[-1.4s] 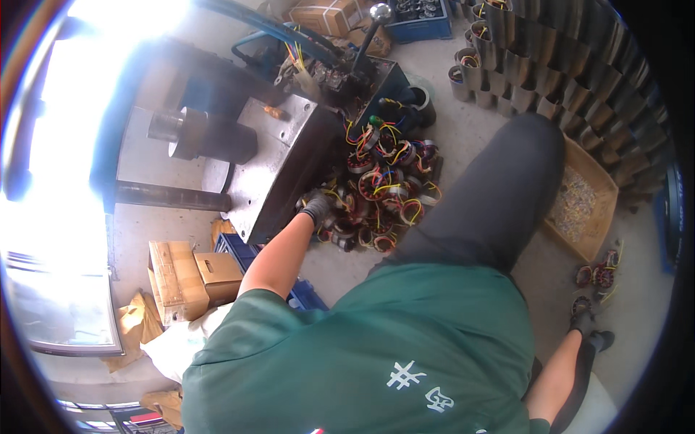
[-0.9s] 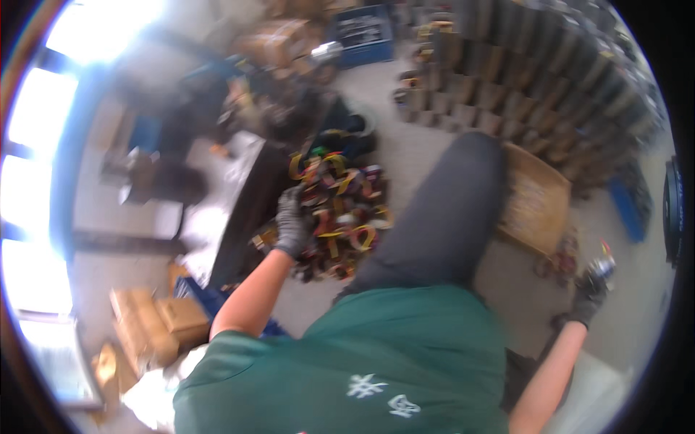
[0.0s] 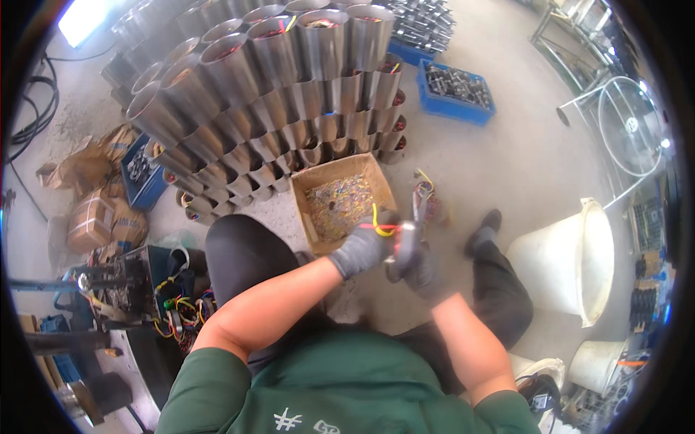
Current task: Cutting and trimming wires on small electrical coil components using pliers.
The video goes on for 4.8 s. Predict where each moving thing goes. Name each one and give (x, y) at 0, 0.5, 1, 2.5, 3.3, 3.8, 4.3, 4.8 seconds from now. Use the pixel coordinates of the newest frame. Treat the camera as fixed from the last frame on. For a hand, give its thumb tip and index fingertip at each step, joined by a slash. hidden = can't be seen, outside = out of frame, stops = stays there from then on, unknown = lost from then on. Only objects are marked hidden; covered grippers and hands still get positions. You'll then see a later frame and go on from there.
stator coil with yellow, red and blue wires: (404, 245) (381, 241) (362, 242) (351, 247) (366, 238) (346, 223) (341, 232) (332, 223)
dark-handled cutting pliers: (418, 226) (402, 239) (389, 241) (383, 231) (402, 235) (394, 246) (389, 231) (369, 239)
left hand: (395, 244)/(398, 230) (377, 240)/(381, 223) (363, 234)/(368, 230) (345, 245)/(350, 248) (380, 240)/(382, 239) (355, 213)/(358, 212) (349, 215)/(352, 221) (343, 210)/(341, 208)
right hand: (412, 241)/(399, 231) (388, 241)/(378, 240) (379, 243)/(369, 245) (363, 240)/(377, 224) (400, 227)/(413, 212) (392, 243)/(391, 230) (377, 242)/(378, 231) (360, 248)/(361, 236)

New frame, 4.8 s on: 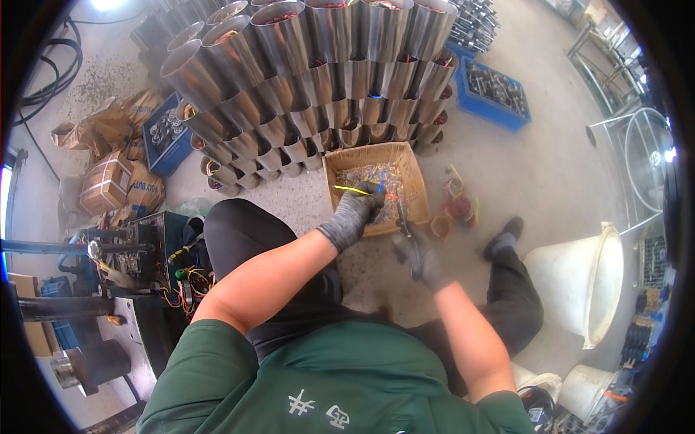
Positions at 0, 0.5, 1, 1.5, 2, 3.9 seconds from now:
stator coil with yellow, red and blue wires: (370, 206) (375, 210) (377, 211) (379, 222) (352, 187) (193, 313)
dark-handled cutting pliers: (405, 228) (401, 222) (411, 221) (411, 219) (468, 222) hidden
left hand: (383, 195)/(381, 192) (388, 197)/(386, 196) (387, 211)/(386, 208) (389, 215)/(389, 213) (316, 147)/(330, 147) (204, 304)/(204, 301)
right hand: (396, 236)/(397, 224) (396, 230)/(395, 225) (414, 218)/(408, 214) (421, 230)/(410, 233) (457, 222)/(462, 224) (464, 205)/(467, 192)

